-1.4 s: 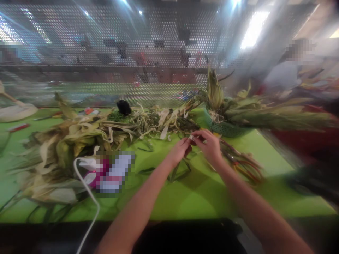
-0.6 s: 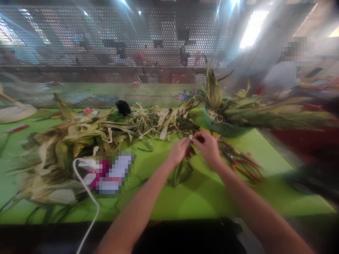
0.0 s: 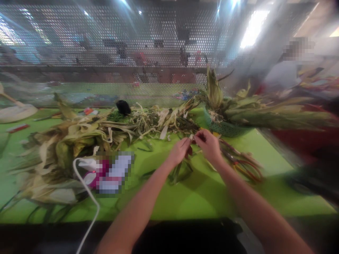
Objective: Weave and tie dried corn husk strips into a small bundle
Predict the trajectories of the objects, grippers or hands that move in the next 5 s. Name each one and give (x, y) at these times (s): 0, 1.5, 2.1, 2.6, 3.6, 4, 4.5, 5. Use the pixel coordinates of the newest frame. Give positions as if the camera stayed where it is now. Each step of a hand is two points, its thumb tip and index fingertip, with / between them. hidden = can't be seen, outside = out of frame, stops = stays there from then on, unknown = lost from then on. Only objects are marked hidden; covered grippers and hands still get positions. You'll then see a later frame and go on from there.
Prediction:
bundle of pale corn husk strips with green-wrapped stem: (191, 139) (191, 140) (190, 140) (196, 138) (200, 131) (165, 123) (159, 121) (164, 119)
clump of loose husk scraps: (210, 162) (210, 162) (210, 162) (210, 162) (210, 162) (210, 162) (196, 152) (195, 149)
left hand: (192, 138)/(194, 145) (191, 139)/(189, 146) (191, 140)/(191, 147) (187, 142)/(187, 151) (189, 146)/(188, 154) (164, 135)/(164, 139) (160, 131)/(163, 136) (164, 132)/(167, 138)
right hand: (195, 137)/(196, 138) (193, 137)/(193, 136) (191, 138)/(191, 138) (211, 125)/(211, 127) (191, 137)/(192, 139) (205, 130)/(203, 128) (194, 138)/(188, 135) (192, 138)/(188, 132)

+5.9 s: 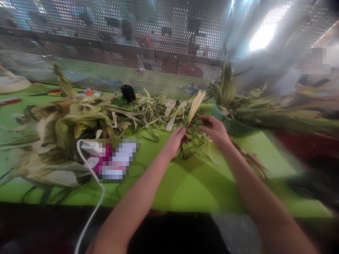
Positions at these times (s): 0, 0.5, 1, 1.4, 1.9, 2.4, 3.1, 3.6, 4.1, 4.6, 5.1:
bundle of pale corn husk strips with green-wrapped stem: (192, 111) (188, 109) (180, 106) (181, 108) (155, 103) (162, 99) (174, 99) (174, 101) (173, 100) (173, 100) (172, 95)
clump of loose husk scraps: (201, 140) (202, 140) (201, 139) (193, 136) (207, 135) (214, 136) (211, 139) (218, 189) hidden hidden hidden
left hand: (188, 129)/(189, 133) (184, 127)/(185, 133) (177, 124)/(179, 129) (178, 124)/(179, 130) (161, 116)/(161, 122) (165, 116)/(165, 122) (172, 120)/(173, 125) (173, 120)/(173, 126) (172, 120)/(173, 126) (173, 120)/(173, 126) (169, 118)/(171, 124)
right hand: (198, 127)/(198, 119) (206, 124)/(204, 117) (213, 123)/(212, 116) (190, 139)/(187, 134) (210, 134)/(208, 133) (221, 131)/(220, 127) (211, 142)/(202, 136) (223, 191)/(214, 189) unknown

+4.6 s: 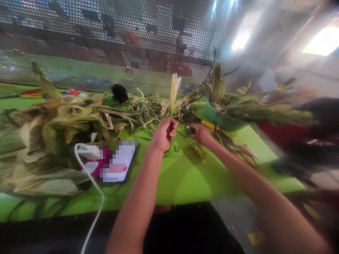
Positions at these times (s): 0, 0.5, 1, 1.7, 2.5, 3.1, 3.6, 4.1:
bundle of pale corn husk strips with green-wrapped stem: (173, 99) (172, 94) (162, 93) (159, 91) (167, 94) (162, 92) (164, 95) (172, 97)
left hand: (173, 118)/(174, 123) (170, 116)/(172, 121) (165, 113)/(166, 119) (163, 111)/(165, 119) (169, 114)/(172, 121) (165, 112)/(169, 119) (167, 113)/(170, 120) (172, 117)/(175, 122)
right hand: (192, 134)/(190, 127) (216, 142)/(212, 139) (211, 149)/(210, 147) (212, 144)/(208, 139) (192, 162)/(190, 145) (203, 162)/(200, 148) (199, 179)/(189, 162) (240, 184)/(229, 175)

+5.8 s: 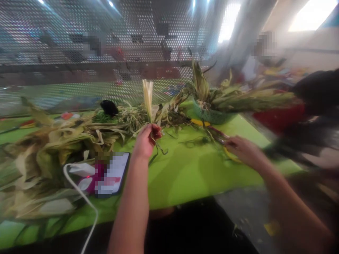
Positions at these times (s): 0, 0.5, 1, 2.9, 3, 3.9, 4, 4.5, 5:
bundle of pale corn husk strips with green-wrapped stem: (148, 104) (143, 100) (145, 102) (152, 102) (153, 103) (167, 110) (167, 111) (166, 111) (169, 112)
scissors with yellow and red handles: (228, 146) (225, 149) (222, 152) hidden hidden (244, 149) stops
left hand: (154, 124)/(155, 128) (149, 123)/(152, 127) (149, 124)/(153, 128) (153, 125)/(156, 129) (154, 125)/(157, 130) (165, 130)/(166, 135) stops

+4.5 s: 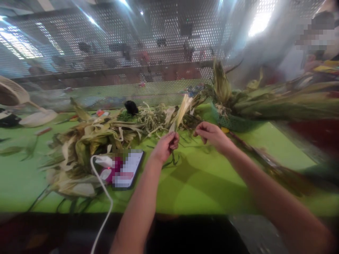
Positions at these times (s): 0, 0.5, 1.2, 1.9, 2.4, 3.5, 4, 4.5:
bundle of pale corn husk strips with green-wrapped stem: (181, 115) (184, 115) (173, 113) (188, 122) (191, 141) (192, 125) (203, 135) (189, 125)
left hand: (178, 134)/(177, 138) (179, 134)/(179, 139) (172, 130)/(173, 135) (182, 134)/(185, 139) (185, 143)/(185, 149) (181, 135)/(183, 140) (187, 142)/(190, 147) (179, 135)/(181, 139)
right hand: (195, 131)/(198, 134) (182, 142)/(182, 136) (219, 155)/(211, 148) (189, 134)/(188, 135) (188, 133)/(189, 136) (190, 135)/(190, 138) (193, 131)/(194, 131) (189, 138)/(190, 140)

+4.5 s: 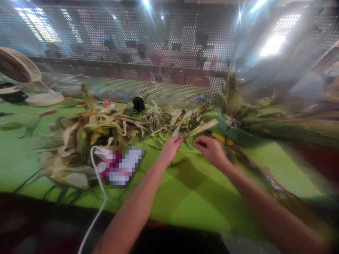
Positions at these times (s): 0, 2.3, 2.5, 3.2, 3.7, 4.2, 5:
bundle of pale corn husk strips with green-wrapped stem: (196, 131) (192, 130) (191, 131) (206, 156) (192, 131) (192, 145) (191, 131)
left hand: (184, 139)/(185, 143) (185, 139)/(183, 143) (184, 140)/(183, 143) (195, 154)/(198, 155) (186, 137)/(185, 141) (189, 147)/(190, 149) (184, 139)/(183, 142)
right hand: (194, 144)/(194, 146) (188, 145)/(189, 149) (188, 147)/(187, 150) (199, 145)/(198, 148) (190, 143)/(190, 146) (193, 144)/(193, 148) (187, 147)/(187, 149)

